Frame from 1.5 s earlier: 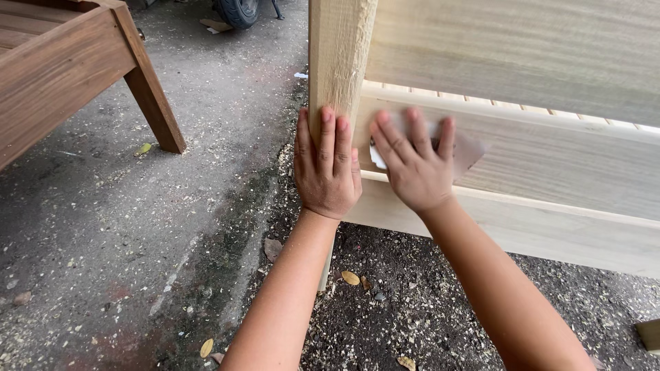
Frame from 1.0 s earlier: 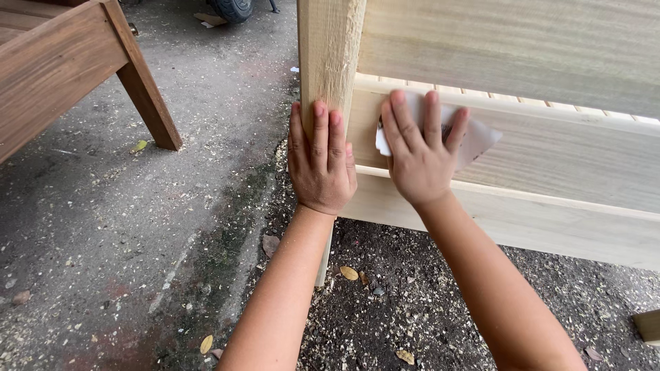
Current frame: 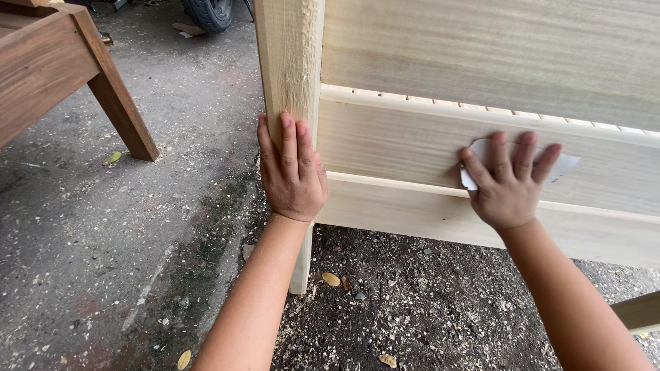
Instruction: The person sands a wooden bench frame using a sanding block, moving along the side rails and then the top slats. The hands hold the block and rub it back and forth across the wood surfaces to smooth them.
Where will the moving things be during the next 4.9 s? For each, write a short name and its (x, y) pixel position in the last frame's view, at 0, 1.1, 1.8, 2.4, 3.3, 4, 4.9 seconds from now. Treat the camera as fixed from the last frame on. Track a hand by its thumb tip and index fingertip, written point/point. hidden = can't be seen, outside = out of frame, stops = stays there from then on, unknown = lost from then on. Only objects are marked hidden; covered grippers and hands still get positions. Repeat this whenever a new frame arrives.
white-backed sandpaper sheet: (516, 166) (483, 186) (415, 175) (402, 175) (506, 188) (528, 192) (414, 167)
right hand: (466, 168)/(457, 140) (446, 192)/(417, 179) (386, 200)/(375, 188) (384, 192)/(361, 179) (463, 200)/(440, 181) (483, 204)/(461, 185) (399, 179)/(372, 165)

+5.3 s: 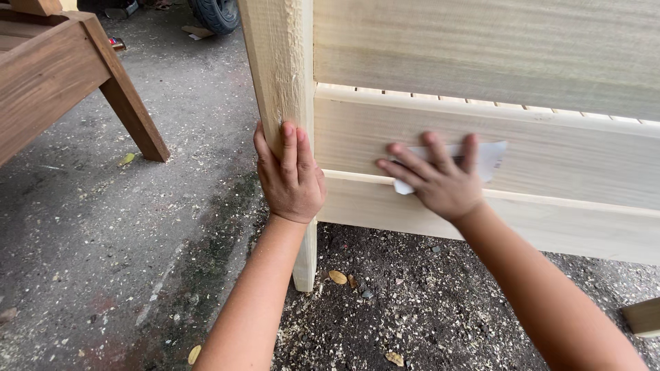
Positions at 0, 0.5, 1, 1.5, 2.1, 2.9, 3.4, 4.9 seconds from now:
white-backed sandpaper sheet: (450, 167) (507, 177) (567, 178) (461, 159) (430, 189) (496, 188) (356, 175) (582, 223)
left hand: (309, 156)/(300, 127) (310, 154)/(301, 127) (309, 157)/(300, 129) (300, 162)/(287, 132) (289, 162)/(271, 135) (293, 160)/(279, 138) (297, 163)/(284, 144) (434, 209)/(467, 183)
right hand: (405, 178)/(384, 159) (453, 176)/(446, 148) (508, 165)/(533, 131) (420, 158)/(416, 130) (409, 209)/(383, 194) (468, 201)/(439, 189) (341, 191)/(317, 171) (543, 234)/(522, 223)

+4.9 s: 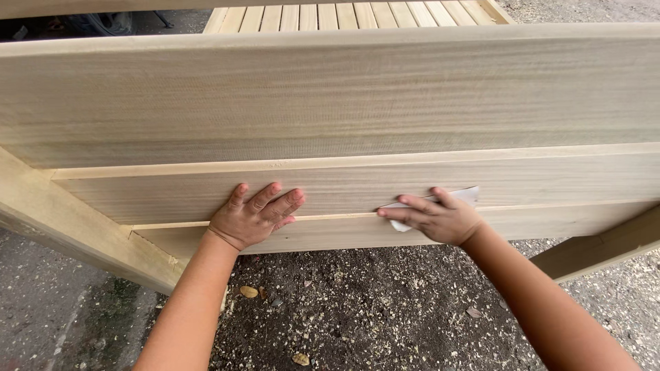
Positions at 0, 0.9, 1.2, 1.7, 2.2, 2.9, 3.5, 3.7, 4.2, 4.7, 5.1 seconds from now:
white-backed sandpaper sheet: (431, 208) (369, 206) (402, 204) (352, 201) (273, 202) (277, 197) (371, 191) (246, 195) (334, 179) (352, 199) (432, 234)
left hand: (296, 219)/(306, 195) (288, 208)/(296, 183) (281, 206)/(287, 182) (283, 203)/(289, 179) (170, 206)/(166, 181) (174, 204)/(164, 177) (181, 203)/(165, 175) (182, 202)/(164, 172) (183, 202)/(166, 170) (178, 201)/(161, 170) (321, 246)/(329, 220)
right hand: (406, 222)/(381, 217) (352, 220)/(324, 216) (377, 214)/(349, 213) (328, 211)/(300, 208) (247, 214)/(212, 208) (253, 200)/(219, 194) (343, 192)/(320, 174) (225, 202)/(196, 184) (296, 176)/(284, 151) (324, 205)/(299, 188) (410, 228)/(408, 203)

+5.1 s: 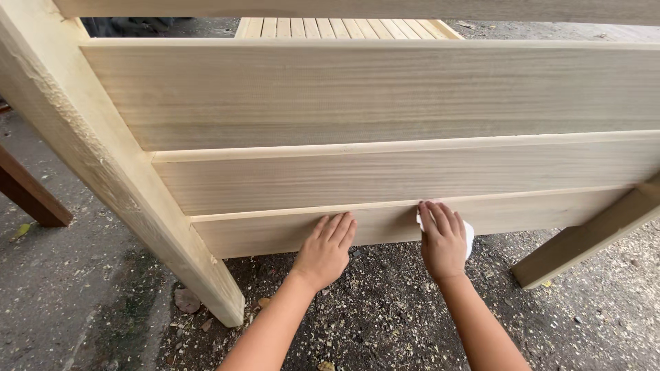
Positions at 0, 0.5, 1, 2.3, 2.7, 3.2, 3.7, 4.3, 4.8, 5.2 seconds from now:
white-backed sandpaper sheet: (447, 230) (481, 231) (477, 221) (483, 219) (549, 215) (529, 218) (501, 212) (474, 212) (391, 216) (454, 215)
left hand: (346, 248)/(352, 223) (393, 228)/(389, 202) (376, 227)/(378, 201) (441, 222)/(423, 204) (438, 221)/(421, 202) (437, 219)/(421, 200) (351, 235)/(333, 203) (343, 232)/(333, 198) (340, 230)/(333, 194) (340, 227)/(331, 195)
right hand: (426, 227)/(424, 203) (460, 212)/(460, 196) (457, 230)/(452, 199) (470, 218)/(471, 199) (527, 206)/(541, 185) (504, 208)/(512, 190) (489, 204)/(498, 189) (466, 216)/(466, 193) (380, 217)/(381, 193) (442, 209)/(453, 182)

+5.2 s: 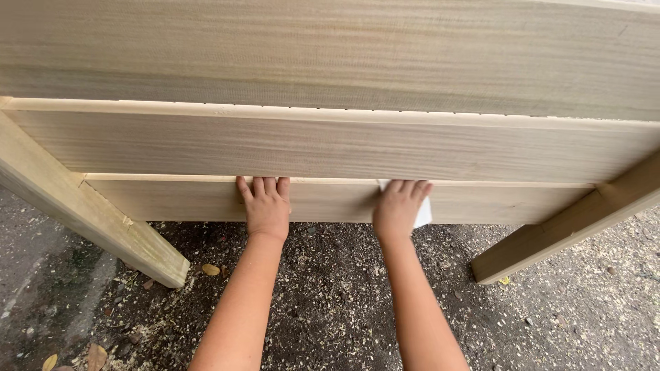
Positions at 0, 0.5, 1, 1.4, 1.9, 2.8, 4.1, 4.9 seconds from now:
white-backed sandpaper sheet: (407, 203) (492, 203) (385, 196) (388, 201) (507, 203) (422, 197) (385, 186) (336, 186)
left hand: (286, 204)/(278, 170) (288, 206)/(281, 171) (288, 208)/(278, 169) (288, 209)/(278, 169) (291, 208)/(282, 169) (288, 206)/(279, 168) (204, 191)/(176, 158) (215, 196)/(191, 161)
right hand: (396, 195)/(411, 168) (474, 193)/(488, 170) (377, 202)/(378, 174) (372, 201)/(380, 183) (491, 196)/(508, 173) (400, 190)/(399, 183) (370, 188)/(368, 158) (312, 183)/(314, 171)

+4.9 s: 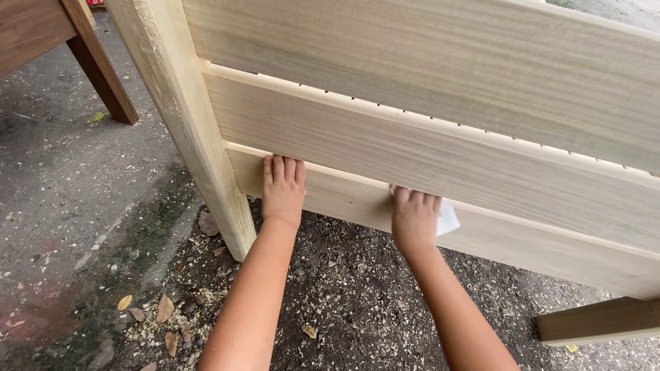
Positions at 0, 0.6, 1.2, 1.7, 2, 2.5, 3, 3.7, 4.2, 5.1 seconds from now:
white-backed sandpaper sheet: (427, 210) (488, 224) (494, 223) (348, 180) (422, 200) (276, 167) (350, 188) (388, 194) (365, 190) (408, 207)
left hand: (303, 190)/(293, 153) (307, 192)/(297, 153) (306, 188)/(296, 152) (302, 173)/(296, 143) (242, 142)/(200, 116) (223, 135)/(191, 117) stops
right hand: (402, 202)/(406, 190) (464, 221)/(463, 189) (476, 224)/(471, 193) (324, 179)/(320, 158) (407, 216)/(394, 183) (273, 178)/(251, 150) (334, 193)/(323, 166) (374, 201)/(372, 173) (351, 191)/(343, 171) (390, 218)/(366, 201)

